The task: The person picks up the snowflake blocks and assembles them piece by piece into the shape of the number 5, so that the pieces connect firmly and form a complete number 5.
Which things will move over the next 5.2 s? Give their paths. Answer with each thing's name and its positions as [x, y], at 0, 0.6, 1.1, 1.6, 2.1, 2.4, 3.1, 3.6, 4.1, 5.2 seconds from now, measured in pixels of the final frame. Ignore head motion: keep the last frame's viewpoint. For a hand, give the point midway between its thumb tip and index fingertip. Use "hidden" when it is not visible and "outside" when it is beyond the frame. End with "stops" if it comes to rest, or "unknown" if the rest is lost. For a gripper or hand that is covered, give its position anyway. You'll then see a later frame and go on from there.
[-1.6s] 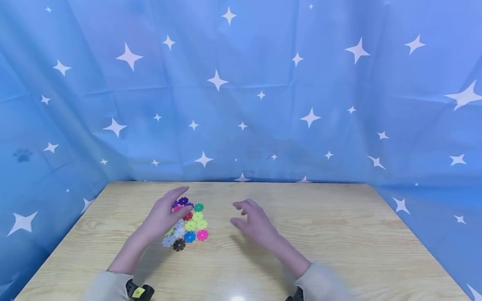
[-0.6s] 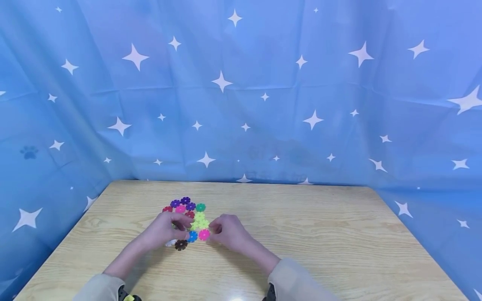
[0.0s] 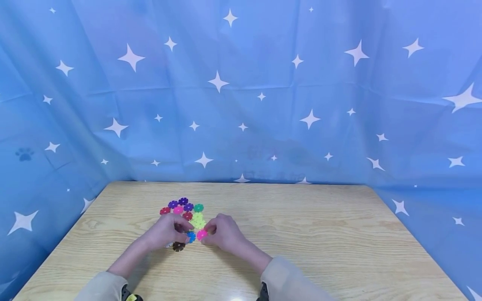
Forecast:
pink snowflake block: [202, 235] [207, 234] [214, 230] [224, 224] [229, 223] [231, 222] [231, 224] [235, 222] [237, 221] [244, 217]
blue snowflake block: [191, 237] [192, 237] [190, 236] [193, 233] [212, 225] [218, 224] [224, 224] [227, 222] [230, 221] [237, 216]
left hand: [198, 236] [199, 238] [197, 239] [199, 233] [217, 225] [223, 226] [229, 226] [233, 224] [235, 222] [226, 219]
right hand: [209, 238] [213, 237] [221, 229] [231, 221] [236, 220] [238, 220] [238, 221] [241, 219] [242, 218] [247, 217]

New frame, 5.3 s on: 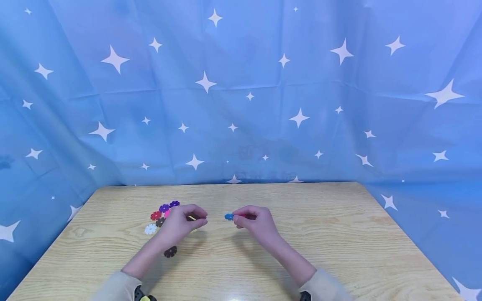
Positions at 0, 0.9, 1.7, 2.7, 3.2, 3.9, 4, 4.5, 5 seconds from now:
blue snowflake block: [229, 217] [234, 216] [233, 218] [231, 222] [228, 225] [229, 230] stops
yellow snowflake block: hidden [193, 226] [191, 228] [212, 225] [218, 227] [221, 232] stops
left hand: [213, 221] [200, 228] [199, 228] [219, 220] [225, 223] [229, 228] stops
right hand: [239, 217] [244, 216] [243, 218] [241, 222] [238, 225] [238, 230] stops

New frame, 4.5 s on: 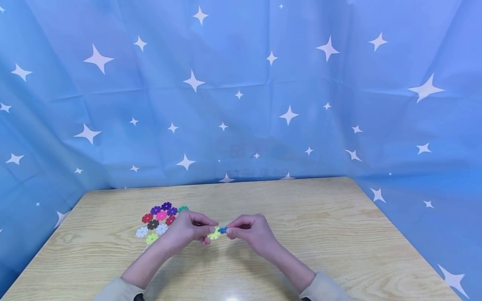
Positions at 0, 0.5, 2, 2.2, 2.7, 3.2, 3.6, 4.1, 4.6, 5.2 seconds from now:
pink snowflake block: hidden hidden [244, 229] [246, 227] [247, 227] [249, 227] [253, 222] [254, 222] [251, 223] [249, 227]
blue snowflake block: [222, 230] [221, 231] [234, 227] [235, 227] [238, 226] [238, 225] [243, 222] [244, 221] [241, 222] [239, 227]
yellow snowflake block: [214, 233] [214, 234] [224, 229] [225, 228] [228, 228] [228, 227] [234, 222] [234, 221] [231, 223] [229, 227]
yellow snowflake block: [183, 219] [183, 219] [183, 219] [183, 219] [183, 219] [183, 219] [182, 220] [185, 222] [196, 223] [214, 228]
left hand: [222, 228] [223, 229] [222, 227] [208, 222] [185, 220] [189, 220] [189, 221] [192, 221] [202, 221] [219, 226]
right hand: [232, 230] [231, 230] [231, 230] [232, 228] [235, 228] [236, 227] [240, 223] [241, 222] [239, 223] [236, 227]

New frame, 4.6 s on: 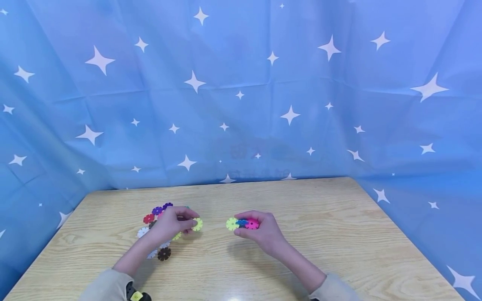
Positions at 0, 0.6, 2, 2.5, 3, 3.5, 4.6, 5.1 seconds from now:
yellow snowflake block: [197, 224] [215, 228] [219, 231] [218, 230] [220, 229] [222, 230] [230, 228] [227, 231]
left hand: [203, 221] [220, 227] [223, 232] [223, 232] [225, 231] [225, 232] [183, 232] [184, 235]
right hand: [240, 224] [237, 228] [234, 232] [233, 231] [232, 228] [230, 230] [240, 229] [237, 233]

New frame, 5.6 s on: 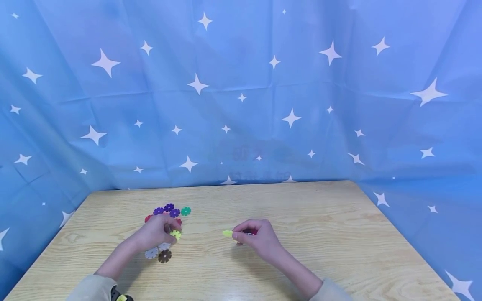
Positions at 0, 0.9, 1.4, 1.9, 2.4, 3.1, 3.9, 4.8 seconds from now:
yellow snowflake block: [175, 235] [188, 238] [206, 239] [214, 237] [215, 237] [218, 235] [220, 231] [220, 230]
left hand: [184, 238] [197, 235] [213, 237] [219, 234] [220, 234] [223, 233] [225, 229] [224, 228]

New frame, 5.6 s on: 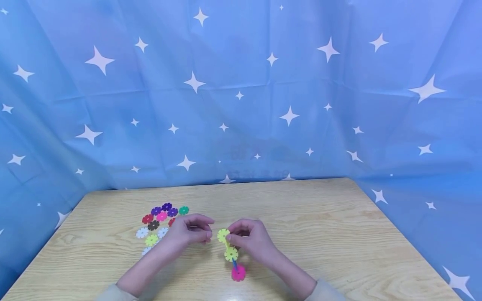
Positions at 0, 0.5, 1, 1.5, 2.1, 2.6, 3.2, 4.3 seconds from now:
yellow snowflake block: [224, 236] [226, 233] [228, 229] stops
brown snowflake block: hidden [162, 255] [162, 255] [163, 255] [167, 252] [187, 239] [213, 236] [218, 232]
left hand: [217, 229] [188, 225] [171, 251] [171, 256] [176, 250] [193, 236] [217, 234] [221, 231]
right hand: [232, 237] [235, 234] [237, 231] stops

